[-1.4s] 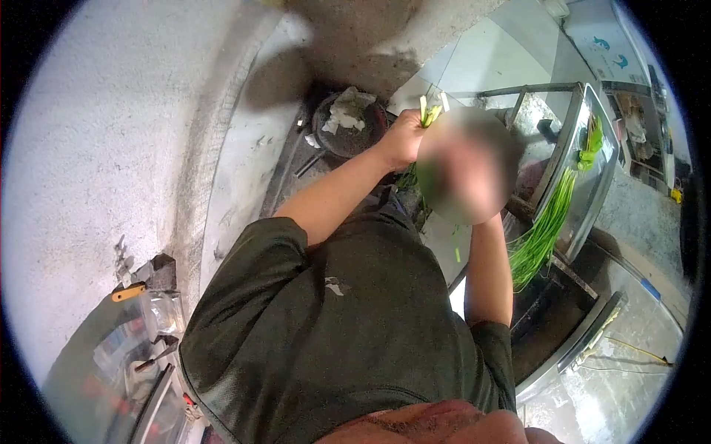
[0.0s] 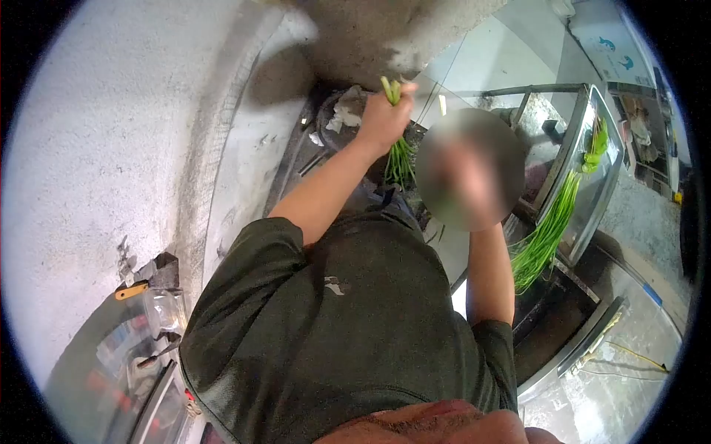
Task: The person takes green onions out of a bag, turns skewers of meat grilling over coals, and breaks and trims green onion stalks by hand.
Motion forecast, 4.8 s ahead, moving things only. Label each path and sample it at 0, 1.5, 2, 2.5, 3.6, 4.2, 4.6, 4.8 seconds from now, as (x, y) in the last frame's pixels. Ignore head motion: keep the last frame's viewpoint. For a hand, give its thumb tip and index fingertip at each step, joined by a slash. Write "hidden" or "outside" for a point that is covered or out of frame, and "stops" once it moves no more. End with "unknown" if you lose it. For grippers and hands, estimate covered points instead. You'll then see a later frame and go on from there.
bunch of green onions: (397, 135) (397, 135) (364, 123) (430, 158) (534, 177) (584, 203) (591, 196) (603, 195)
few green onion stalks: hidden hidden hidden hidden hidden (585, 230) (594, 243) (609, 241)
left hand: (414, 96)/(413, 102) (437, 119)/(424, 129) (365, 79)/(368, 88) (451, 125)/(450, 137) (550, 170)/(543, 174) (601, 210)/(596, 210) (607, 199)/(604, 202) (619, 202)/(617, 205)
right hand: (459, 161)/(446, 150) (442, 138)/(447, 164) (444, 134)/(444, 160) (444, 152)/(444, 157) (578, 200)/(577, 199) (590, 218)/(591, 212) (604, 228)/(602, 224) (614, 219)/(612, 216)

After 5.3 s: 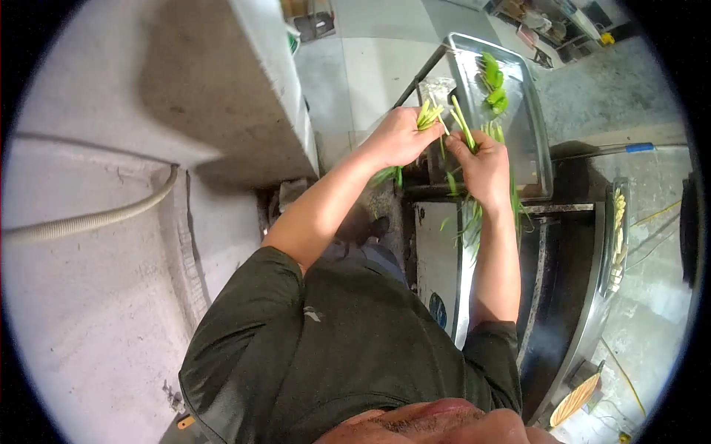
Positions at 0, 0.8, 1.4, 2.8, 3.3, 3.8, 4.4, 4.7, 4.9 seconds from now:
bunch of green onions: (409, 139) (299, 236) (335, 253) (338, 265) (346, 261) (313, 246) (328, 256) (345, 257) (345, 257)
few green onion stalks: (474, 158) (354, 234) (386, 262) (387, 268) (391, 266) (386, 268) (371, 261) (379, 261) (375, 266)
left hand: (441, 127)/(429, 133) (317, 215)/(313, 213) (356, 235)/(355, 236) (363, 243)/(359, 245) (370, 245)/(368, 249) (306, 205)/(310, 207) (341, 229)/(340, 246) (369, 244)/(367, 239) (369, 243)/(367, 246)
right hand: (452, 141)/(456, 139) (335, 228)/(334, 230) (370, 256)/(368, 258) (370, 261)/(371, 263) (373, 255)/(373, 257) (373, 255)/(372, 257) (352, 250)/(349, 247) (359, 250)/(366, 237) (368, 247)/(363, 248)

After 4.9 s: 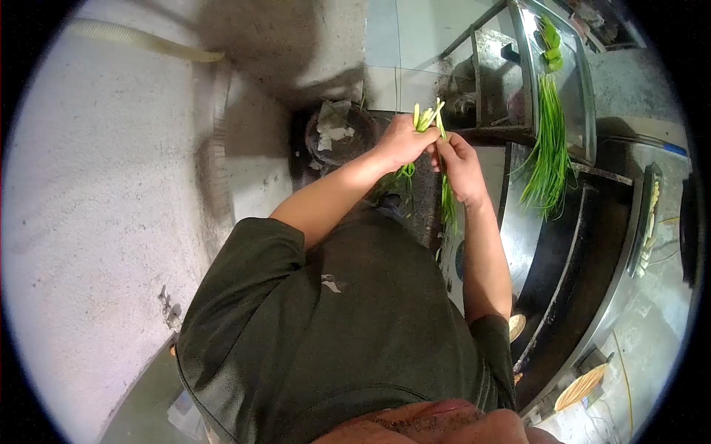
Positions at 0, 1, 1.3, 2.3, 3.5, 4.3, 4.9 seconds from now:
bunch of green onions: (413, 144) (336, 136) (375, 143) (367, 135) (404, 156) (346, 133) (391, 143)
few green onion stalks: (444, 161) (441, 156) (417, 149) (437, 164) (440, 167) (444, 161) (434, 157)
left hand: (442, 132)/(439, 137) (335, 83)/(333, 100) (399, 121)/(400, 121) (390, 108)/(391, 113) (427, 132)/(423, 137) (345, 85)/(347, 99) (413, 120)/(411, 130)
right hand: (439, 139)/(431, 141) (430, 137)/(427, 139) (402, 131)/(402, 131) (426, 143)/(421, 150) (423, 145)/(425, 144) (437, 138)/(433, 140) (423, 135)/(416, 139)

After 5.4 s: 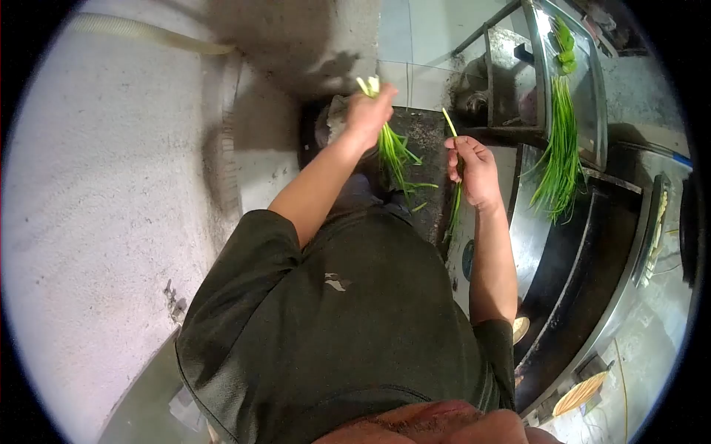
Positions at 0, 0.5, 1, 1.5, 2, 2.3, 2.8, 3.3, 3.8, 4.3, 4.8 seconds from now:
bunch of green onions: (384, 131) (410, 140) (453, 118) (511, 121) (493, 155) (500, 130) (493, 121) (539, 96) (560, 103) (538, 138) (435, 145)
few green onion stalks: (460, 166) (443, 166) hidden hidden hidden hidden hidden hidden hidden hidden hidden
few green onion stalks: hidden hidden hidden hidden hidden hidden hidden (598, 128) (593, 141) (565, 171) (528, 203)
left hand: (392, 90)/(397, 91) (425, 108)/(430, 119) (459, 48)/(463, 63) (539, 71)/(535, 84) (511, 125)/(510, 130) (514, 87)/(505, 95) (501, 92)/(495, 100) (559, 92)/(553, 95) (586, 97)/(583, 100) (571, 135)/(567, 135) (463, 88)/(450, 86)
right hand: (457, 139)/(448, 145) (430, 136)/(423, 143) (460, 147)/(444, 150) (491, 129)/(502, 123) (482, 159)/(482, 155) (559, 125)/(557, 126) (563, 97)/(564, 97) (597, 111)/(596, 109) (598, 128)/(589, 127) (569, 149)/(560, 146) (536, 177)/(525, 175)

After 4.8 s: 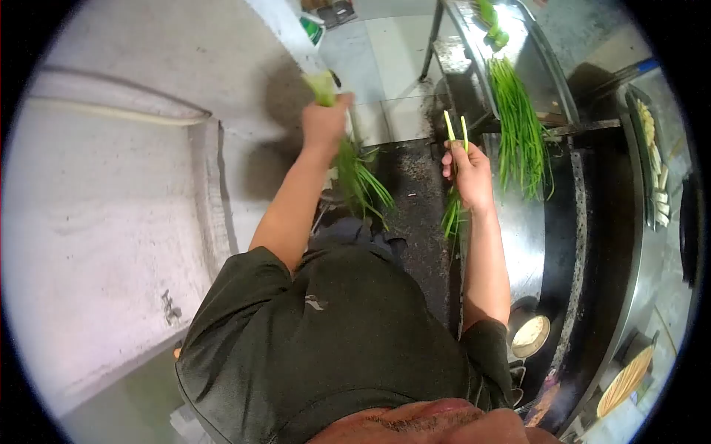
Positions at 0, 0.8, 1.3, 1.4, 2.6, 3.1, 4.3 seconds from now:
bunch of green onions: (344, 150) (351, 145) (325, 145) (307, 150) (365, 146) (354, 139) (365, 154)
few green onion stalks: (458, 172) (392, 170) (405, 168) (404, 167) (396, 158) (413, 159) (412, 190)
left hand: (347, 95)/(343, 99) (375, 135)/(372, 143) (338, 110)/(337, 120) (315, 107)/(314, 117) (396, 119)/(396, 123) (376, 106)/(377, 108) (387, 136)/(382, 139)
right hand: (454, 143)/(444, 147) (386, 139)/(382, 147) (405, 138)/(396, 143) (406, 138)/(395, 142) (401, 139)/(391, 140) (408, 143)/(401, 147) (390, 150)/(393, 157)

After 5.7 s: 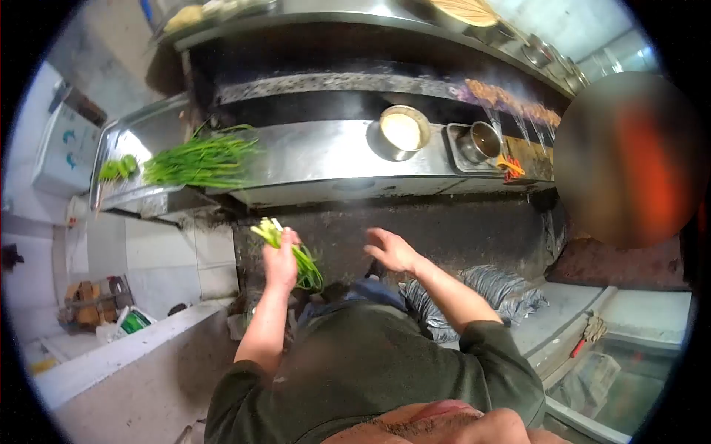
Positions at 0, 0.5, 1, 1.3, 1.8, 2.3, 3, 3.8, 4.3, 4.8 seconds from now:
bunch of green onions: (289, 252) (454, 221) (397, 204) (258, 194) (135, 139) (167, 136) (141, 146) stops
single green onion stalk: hidden hidden hidden hidden hidden hidden hidden (142, 148) (144, 140) (157, 130)
left hand: (286, 229)/(295, 238) (435, 176)/(435, 182) (374, 163)/(377, 171) (179, 187)/(189, 185) (178, 253)/(183, 260) (174, 249)/(178, 256) (145, 190)/(149, 194) (128, 155)/(133, 157) (102, 182)/(102, 184) (115, 221)/(122, 220)
right hand: (367, 250)/(369, 231) (450, 262)/(445, 259) (392, 215)/(396, 220) (270, 201)/(281, 204) (144, 141)/(155, 142) (175, 143)/(181, 132) (153, 160)/(155, 156) (133, 154)/(139, 151) (135, 144)/(142, 145) (144, 135)/(153, 133)

